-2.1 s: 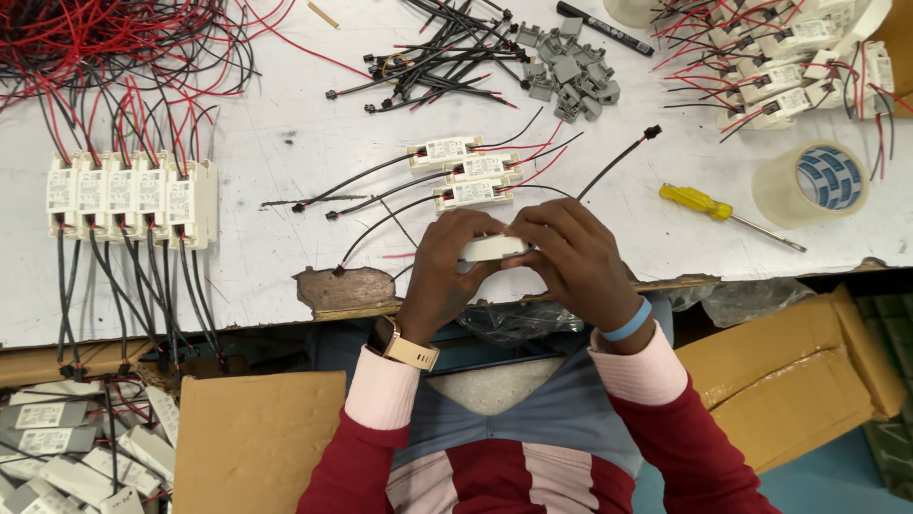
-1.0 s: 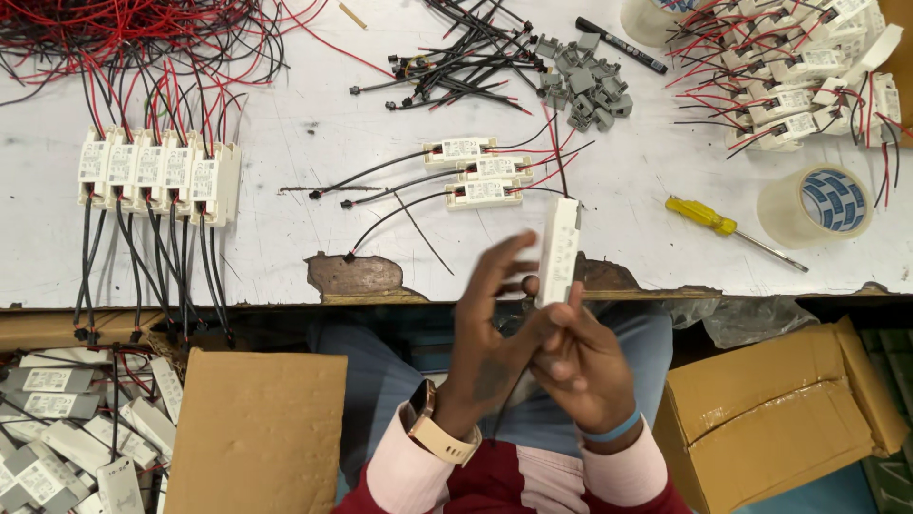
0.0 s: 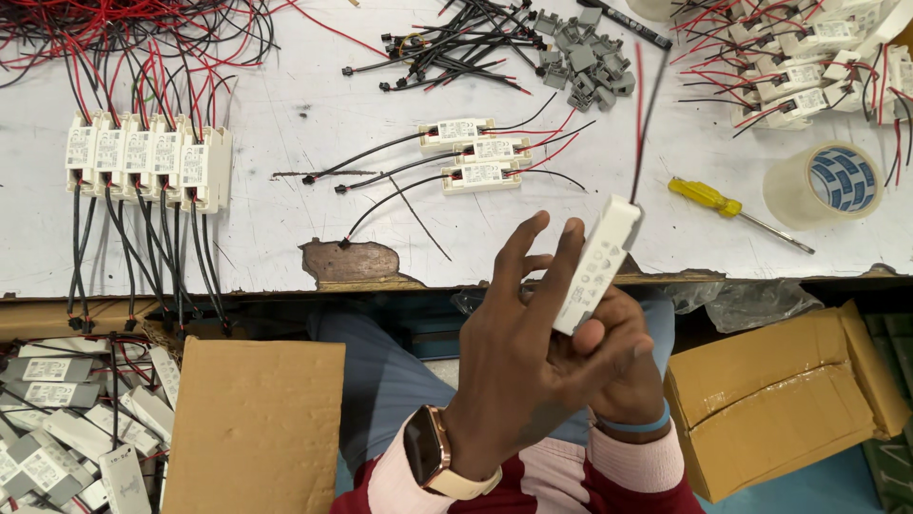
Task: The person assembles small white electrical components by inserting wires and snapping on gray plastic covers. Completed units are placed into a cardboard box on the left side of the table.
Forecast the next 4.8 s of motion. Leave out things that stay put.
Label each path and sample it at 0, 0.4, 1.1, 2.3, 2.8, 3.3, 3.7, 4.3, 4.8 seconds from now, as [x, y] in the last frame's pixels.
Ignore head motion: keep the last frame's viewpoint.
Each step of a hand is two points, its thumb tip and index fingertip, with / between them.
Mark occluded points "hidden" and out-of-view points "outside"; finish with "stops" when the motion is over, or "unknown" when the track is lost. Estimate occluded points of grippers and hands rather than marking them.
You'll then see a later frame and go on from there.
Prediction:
white wired module: [596, 266] [594, 262] [588, 267] [611, 279] [588, 280] [580, 325] [599, 365] [590, 374] [537, 356]
left hand: [651, 353]/[570, 222] [651, 358]/[575, 233] [626, 326]/[574, 235] [631, 336]/[585, 245] [623, 336]/[578, 240] [635, 387]/[589, 284] [651, 402]/[603, 327] [650, 422]/[600, 340] [587, 390]/[539, 311]
right hand: [602, 330]/[547, 292] [604, 327]/[546, 269] [596, 315]/[562, 305] [618, 318]/[582, 290] [561, 335]/[554, 326] [612, 329]/[579, 269] [649, 382]/[597, 342] [630, 389]/[586, 343] [601, 338]/[553, 291]

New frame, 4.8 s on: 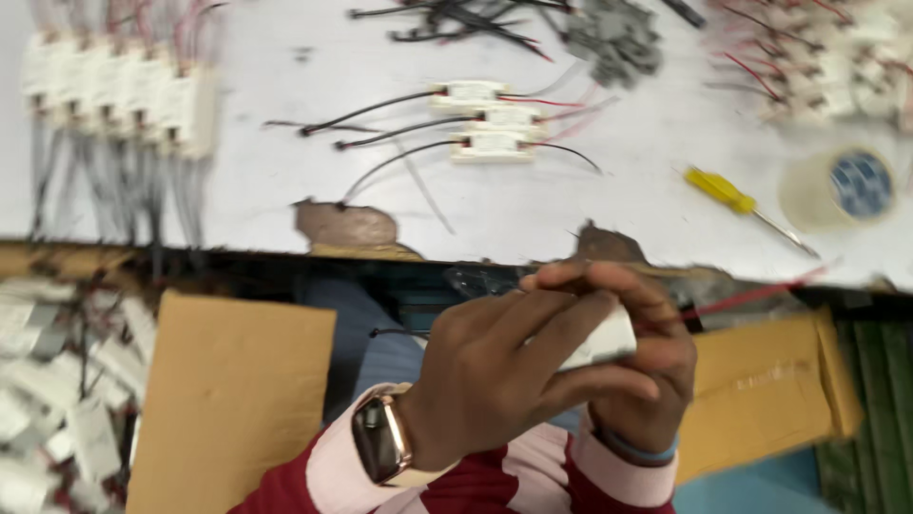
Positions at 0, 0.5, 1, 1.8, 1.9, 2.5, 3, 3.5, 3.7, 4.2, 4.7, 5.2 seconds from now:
white wired module: [588, 340] outside outside hidden hidden hidden hidden hidden hidden hidden hidden hidden
white wired module: [494, 147] [494, 147] [494, 147] [494, 147] [519, 131] [511, 166] [508, 162] [507, 165] [509, 165] [513, 162] [504, 166] [501, 168]
gray plastic cover: hidden hidden hidden hidden hidden hidden hidden [665, 82] [683, 80] [654, 84] [541, 154] [533, 166]
left hand: [645, 382]/[603, 293] outside outside [504, 140]/[506, 88] [524, 158]/[526, 117] [519, 188]/[519, 141] [515, 189]/[521, 147] [515, 189]/[518, 148] [515, 188]/[521, 147] [521, 188]/[525, 146] [514, 191]/[516, 151] [513, 194]/[514, 153]
right hand: [658, 330]/[605, 276] [619, 185]/[625, 179] [585, 170]/[590, 161] [597, 183]/[592, 173] [602, 181]/[595, 167] [630, 93]/[644, 85] [655, 104]/[670, 89] [656, 72]/[682, 74] [666, 85]/[682, 78] [678, 80]/[660, 71] [543, 166]/[555, 142] [531, 186]/[540, 154]

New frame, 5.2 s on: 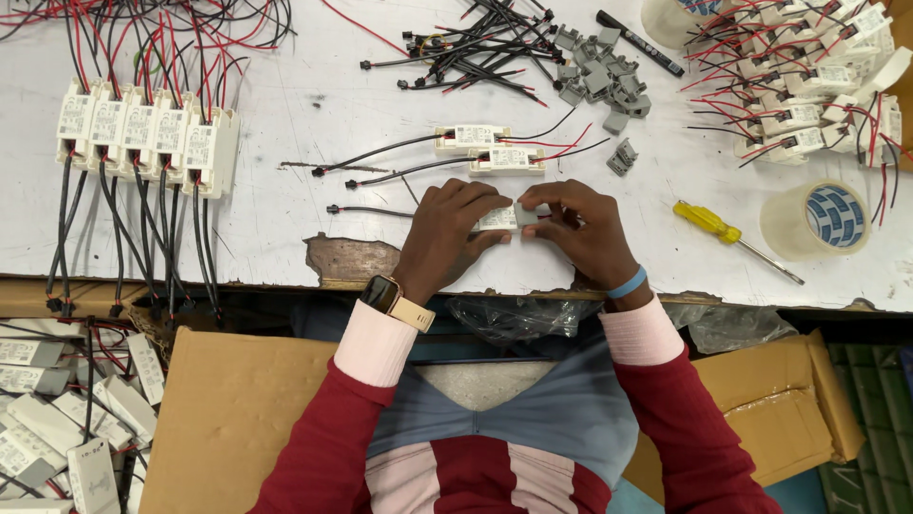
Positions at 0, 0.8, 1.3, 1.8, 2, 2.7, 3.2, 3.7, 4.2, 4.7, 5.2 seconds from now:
right hand: [525, 234]/[531, 204] [557, 179]/[563, 131] [481, 115]/[475, 98] [612, 84]/[613, 68] [529, 233]/[528, 194] [526, 241]/[533, 207] [531, 251]/[537, 199] [504, 157]/[522, 132] [598, 28]/[591, 39] [665, 51]/[627, 64] [510, 166]/[515, 153]

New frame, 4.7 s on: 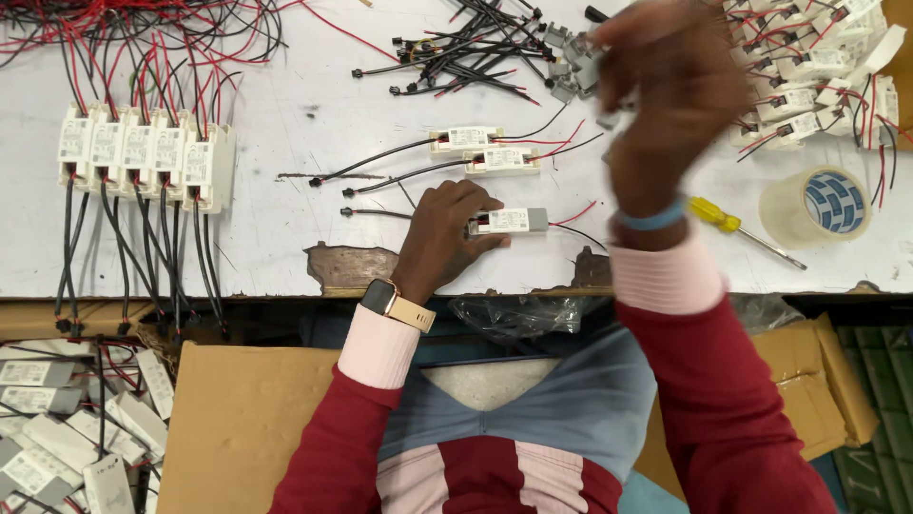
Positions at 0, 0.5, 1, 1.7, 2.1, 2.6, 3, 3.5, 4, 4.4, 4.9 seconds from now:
white wired module: [508, 221] [506, 221] [568, 229] [511, 235] [499, 208] [499, 205] [497, 209] [497, 208] [501, 210] [496, 216] [503, 213]
gray plastic cover: [625, 142] [625, 142] [625, 142] [619, 139] [613, 159] [530, 204] [531, 202] [532, 202] [533, 207] stops
left hand: [507, 247]/[496, 211] [507, 243]/[499, 207] [519, 249]/[515, 212] [509, 260]/[513, 218] [510, 233]/[508, 195] [515, 230]/[511, 191] [514, 231]/[513, 194] [514, 233]/[512, 194] [517, 236]/[510, 193] [518, 234]/[509, 199] [519, 240]/[507, 202]
right hand: [650, 41]/[613, 56] [504, 164]/[509, 150] [540, 258]/[569, 244] [610, 133]/[625, 138] [606, 168]/[605, 146] [520, 229]/[520, 190] [525, 230]/[526, 194] [529, 229]/[524, 192] [545, 200]/[542, 141] [503, 138]/[493, 115] [692, 70]/[649, 60]

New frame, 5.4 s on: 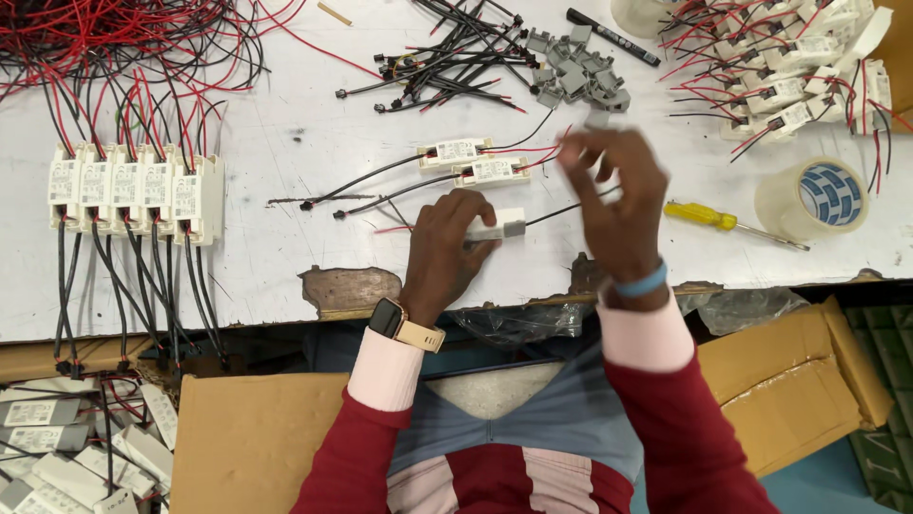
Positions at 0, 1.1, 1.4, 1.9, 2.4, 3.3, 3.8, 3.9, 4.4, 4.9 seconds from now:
white wired module: [491, 173] [491, 173] [491, 173] [504, 184] [514, 219] stops
gray plastic cover: hidden [648, 241] [646, 247] [637, 235] [619, 228] [609, 233] [587, 222] [557, 223] stops
left hand: [498, 248]/[488, 221] outside outside [516, 223]/[524, 193] [537, 243]/[533, 205] [537, 245]/[536, 206] stops
right hand: [558, 158]/[562, 146] [630, 233]/[632, 226] [632, 244]/[639, 235] [626, 239]/[639, 214] [623, 236]/[623, 216] [605, 245]/[614, 231] [573, 240]/[585, 223] [558, 235]/[561, 213] [549, 242]/[549, 213] [557, 239]/[553, 211]

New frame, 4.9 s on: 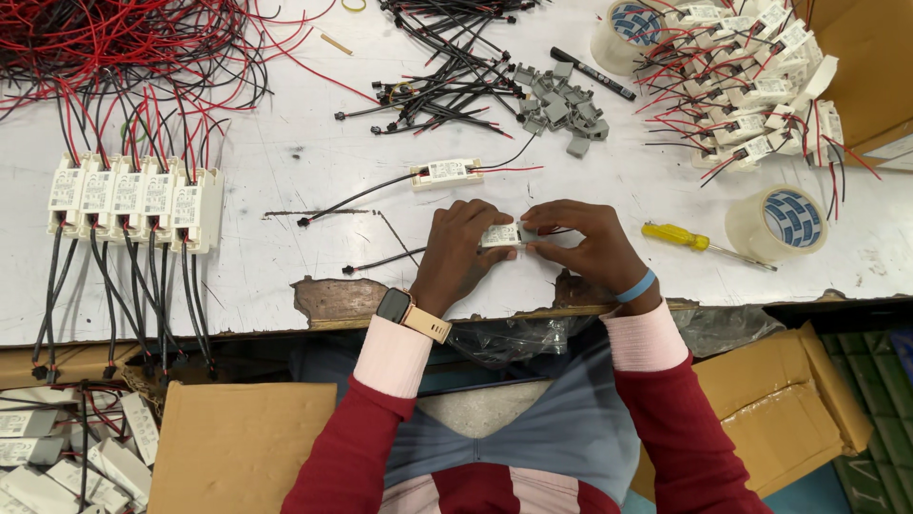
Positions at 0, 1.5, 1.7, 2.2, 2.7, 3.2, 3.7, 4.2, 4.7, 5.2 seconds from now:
white wired module: [496, 236] [497, 235] [498, 232] [499, 241] [498, 243] [529, 220] [510, 218] [497, 220] [495, 230] [490, 236]
gray plastic cover: [526, 233] [525, 234] [527, 228] [528, 238] [538, 241] [550, 245] hidden hidden hidden hidden
gray plastic cover: [578, 146] [578, 146] [578, 146] [578, 146] [578, 146] [578, 146] [578, 146] [607, 212] [606, 244] [518, 235]
left hand: [515, 260]/[508, 223] [513, 262]/[504, 220] [513, 257]/[502, 222] [513, 264]/[503, 232] [512, 262]/[500, 230] [505, 227]/[502, 213] [522, 241]/[509, 195] [502, 235]/[498, 201] [509, 251]/[509, 215] [510, 257]/[503, 220]
right hand: [531, 249]/[527, 222] [527, 226]/[522, 177] [706, 58]/[723, 31] [547, 112]/[547, 132] [500, 160]/[497, 154] [541, 257]/[558, 221] [582, 197]/[576, 175] [591, 223]/[605, 210] [597, 256]/[615, 243] [516, 248]/[516, 219]

